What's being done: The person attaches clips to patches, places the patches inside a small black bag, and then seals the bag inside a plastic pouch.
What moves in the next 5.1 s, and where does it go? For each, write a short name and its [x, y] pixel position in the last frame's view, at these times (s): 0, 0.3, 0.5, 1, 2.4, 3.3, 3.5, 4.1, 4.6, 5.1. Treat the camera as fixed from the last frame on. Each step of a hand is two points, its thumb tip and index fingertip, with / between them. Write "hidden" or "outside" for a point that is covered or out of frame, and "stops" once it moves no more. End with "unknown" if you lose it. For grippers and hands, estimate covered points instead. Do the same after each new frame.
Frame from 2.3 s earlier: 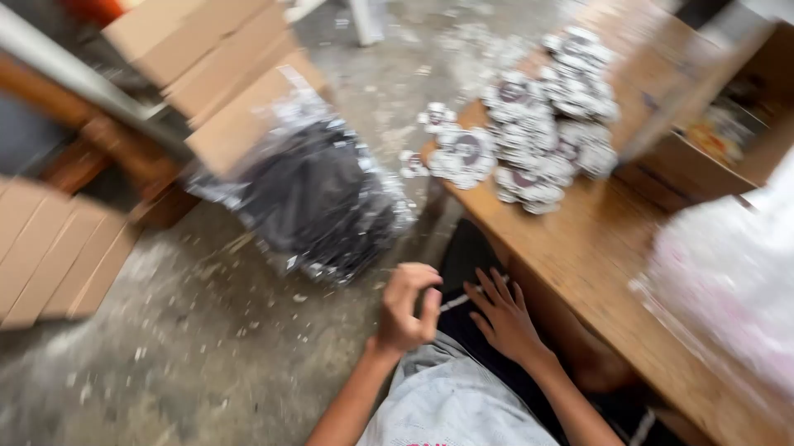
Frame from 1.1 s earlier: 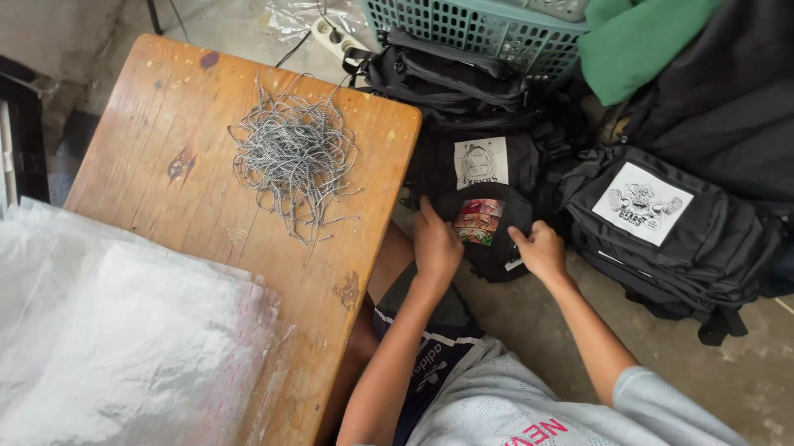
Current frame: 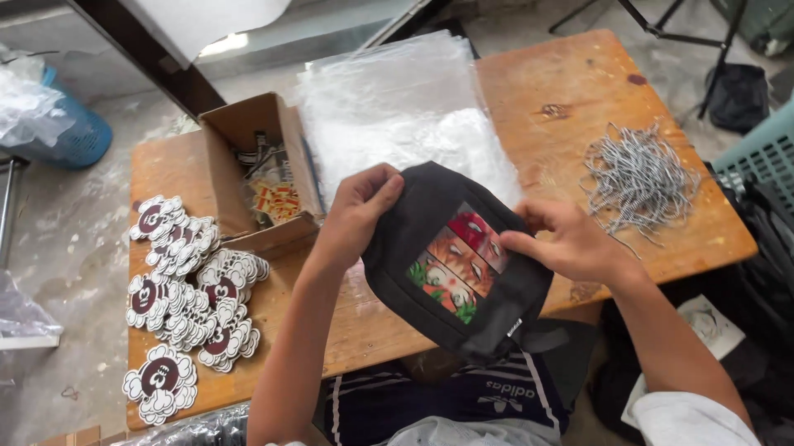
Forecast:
black pouch with anime print: [454, 263] [424, 172] [424, 185] [419, 207] stops
maroon and white cartoon tag: [221, 341] [221, 341] [221, 341] [221, 341] [221, 341] [221, 341] [221, 341] [352, 276] [408, 180] [418, 188]
silver ball chain: hidden hidden hidden hidden [632, 70] hidden hidden hidden hidden [431, 184]
left hand: [399, 177]/[405, 193] [360, 155]/[354, 141] [367, 159]/[373, 148] [430, 186]/[421, 147] [400, 271]/[413, 265] [219, 445]/[232, 439] [215, 438]/[228, 431] [331, 273]/[348, 269] [410, 184]/[419, 175] [409, 200]/[416, 191]
right hand: [504, 237]/[508, 231] [478, 150]/[474, 168] [440, 163]/[453, 165] [541, 143]/[548, 148] [635, 73]/[665, 63] [247, 340]/[224, 344] [232, 346]/[227, 346] [372, 279]/[367, 274] [447, 132]/[429, 112] [432, 187]/[435, 187]

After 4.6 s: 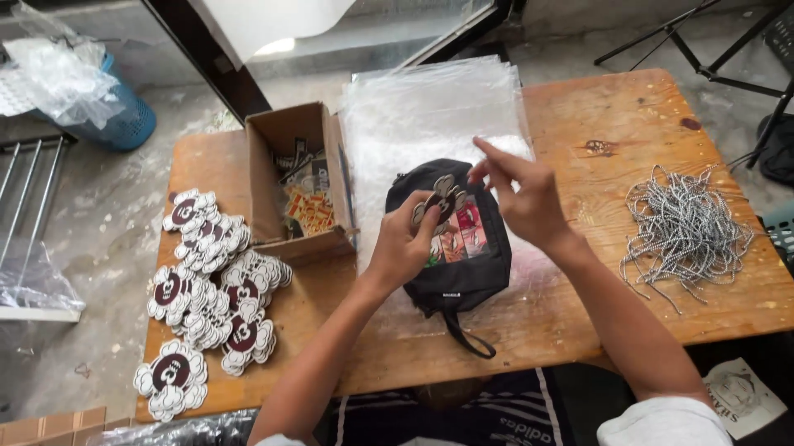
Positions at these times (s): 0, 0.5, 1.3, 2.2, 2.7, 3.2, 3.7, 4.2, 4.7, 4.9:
black pouch with anime print: [449, 238] [449, 238] [449, 238] [449, 238] [449, 238] [442, 207] [443, 199] stops
maroon and white cartoon tag: [440, 204] [451, 211] [449, 220] [460, 228] [472, 219] [473, 218] [472, 217] [471, 222] [471, 228] [477, 244]
silver ball chain: hidden [464, 211] [467, 213] [492, 212] hidden hidden hidden hidden [446, 255] [445, 255]
left hand: [444, 210]/[453, 202] [441, 225]/[449, 218] [442, 231]/[450, 219] [446, 240]/[466, 230] [441, 319]/[463, 305] [452, 249]/[452, 260] [448, 253]/[436, 265] [450, 258]/[449, 264] [438, 270]/[436, 283] [438, 271]/[435, 284]
right hand: [488, 163]/[472, 141] [464, 215]/[468, 215] [464, 219]/[459, 200] [503, 185]/[498, 185] [477, 236]/[484, 239] [474, 246]/[484, 246] [461, 253]/[468, 254] [460, 264]/[468, 262] [485, 264]/[471, 232] [480, 265]/[480, 256]

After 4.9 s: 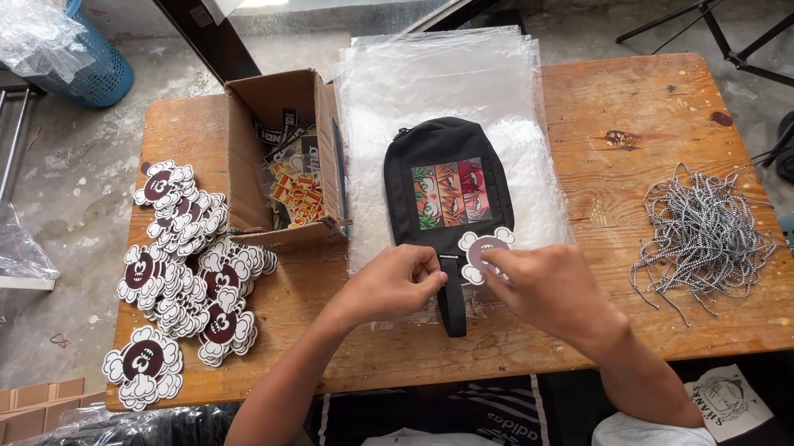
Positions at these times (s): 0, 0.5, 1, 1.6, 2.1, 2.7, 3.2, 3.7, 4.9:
maroon and white cartoon tag: [488, 255] [479, 244] [480, 253] [484, 265] [481, 274] [481, 274] [494, 245] [467, 212] [462, 221]
silver ball chain: [448, 259] [444, 258] [441, 262] [449, 252] [453, 253] [458, 253] [458, 249] [455, 243] [457, 243]
left hand: [439, 276]/[435, 289] [432, 267]/[423, 277] [423, 252]/[415, 264] [449, 237]/[447, 247] [473, 260]/[468, 264] [463, 253]/[450, 266] [452, 247]/[446, 258] [450, 243]/[446, 253] [454, 240]/[453, 238]
right hand: [486, 271]/[486, 261] [486, 274]/[478, 270] [523, 255]/[502, 260] [494, 246]/[469, 245] [516, 214]/[450, 232] [483, 233]/[473, 195] [492, 224]/[485, 220] [454, 256]/[450, 232] [461, 230]/[457, 221]

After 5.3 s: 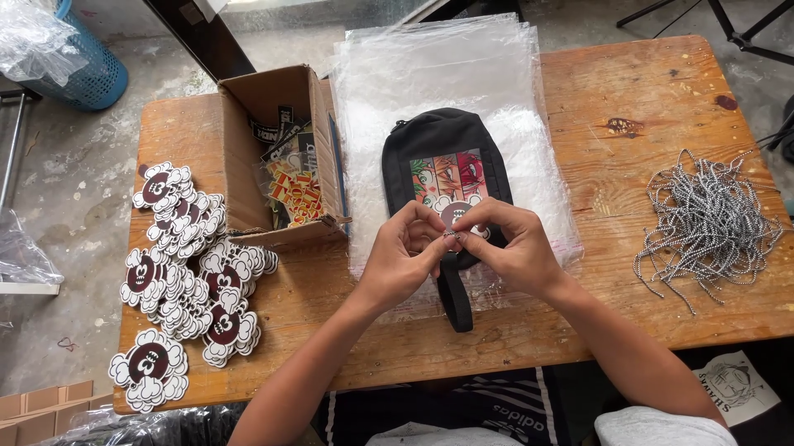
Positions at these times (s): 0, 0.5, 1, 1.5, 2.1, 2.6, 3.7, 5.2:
left hand: [455, 238]/[445, 228] [451, 238]/[446, 228] [448, 242]/[460, 235] [449, 239]/[452, 242] [449, 237]/[451, 240] [455, 241]/[460, 238] [446, 239]/[449, 243] [441, 247]/[436, 244]
right hand: [457, 236]/[455, 230] [461, 235]/[448, 232] [455, 236]/[452, 237] [460, 235]/[453, 238] [455, 247]/[456, 248] [461, 234]/[458, 243] [458, 235]/[455, 236] [470, 253]/[456, 227]

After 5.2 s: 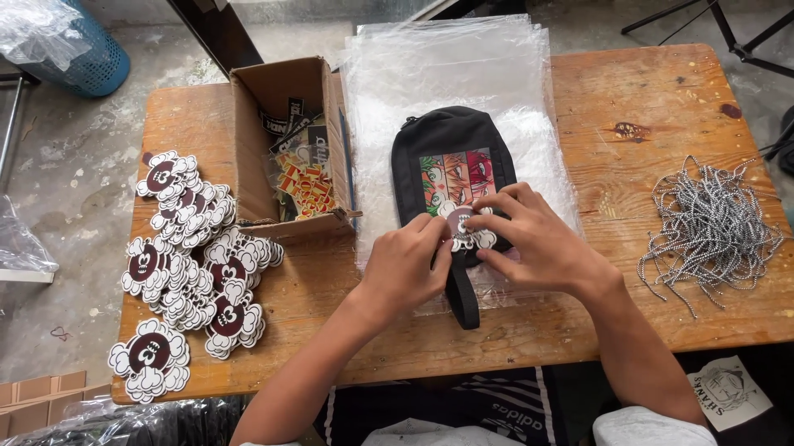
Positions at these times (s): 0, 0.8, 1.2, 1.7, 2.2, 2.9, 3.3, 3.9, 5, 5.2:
black pouch with anime print: [454, 183] [456, 191] [489, 209] [577, 285] [602, 325] [528, 260] [498, 179] [496, 177] [488, 163] [488, 163]
maroon and white cartoon tag: [465, 225] [458, 203] [489, 209] [572, 285] [599, 325] [513, 256] [485, 182] [479, 172] [471, 179] [471, 179]
silver ball chain: hidden [455, 242] [497, 262] [590, 334] [634, 381] [522, 298] hidden hidden hidden hidden
clear plastic bag: [455, 154] [455, 154] [455, 154] [455, 154] [454, 161] [465, 173] [472, 177] [471, 181] [460, 175] [460, 175]
left hand: [448, 244]/[443, 240] [430, 201]/[391, 178] [472, 198]/[459, 200] [453, 280]/[449, 262] [442, 266]/[443, 268] [494, 264]/[494, 263] [495, 265]/[492, 268] [461, 272]/[466, 278] [475, 258]/[466, 206] [463, 275]/[460, 205]
right hand: [478, 250]/[464, 224] [504, 220]/[511, 170] [636, 253]/[641, 190] [627, 327]/[628, 300] [673, 373]/[656, 332] [566, 308]/[558, 291] [524, 218]/[507, 209] [500, 231]/[499, 208] [550, 256]/[562, 227] [481, 261]/[504, 188]

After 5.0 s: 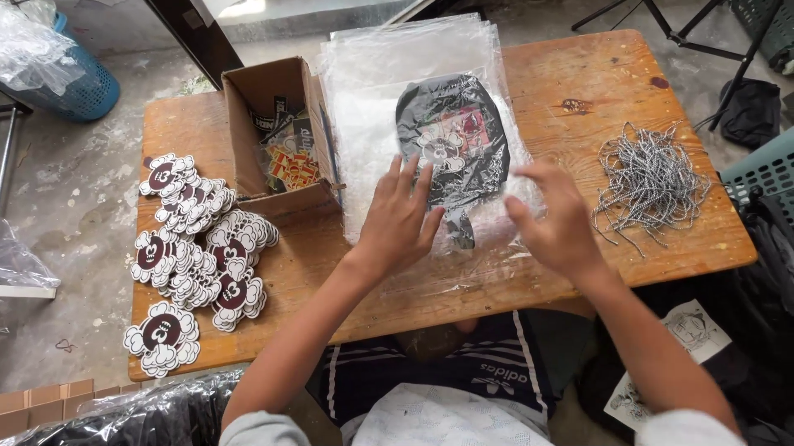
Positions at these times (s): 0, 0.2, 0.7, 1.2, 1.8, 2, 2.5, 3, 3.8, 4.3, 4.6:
clear plastic bag: [428, 151] [428, 151] [428, 151] [428, 151] [428, 151] [428, 151] [428, 151] [428, 151] [437, 139] [445, 139] [445, 134]
left hand: [443, 210]/[430, 166] [436, 231]/[427, 170] [396, 244]/[388, 202] [261, 362]/[269, 351] [270, 349]/[273, 345] [289, 339]/[291, 335] [307, 324]/[311, 320] [323, 322]/[327, 321] [436, 254]/[444, 224] [475, 190]/[475, 183] [473, 194]/[475, 191]
right hand: [503, 198]/[510, 173] [450, 216]/[465, 152] [417, 213]/[422, 156] [243, 302]/[213, 305] [279, 154]/[275, 136] [277, 103]/[283, 113] [267, 128]/[273, 121] [250, 102]/[263, 104] [519, 228]/[522, 215] [479, 224]/[475, 227] [461, 193]/[468, 196]

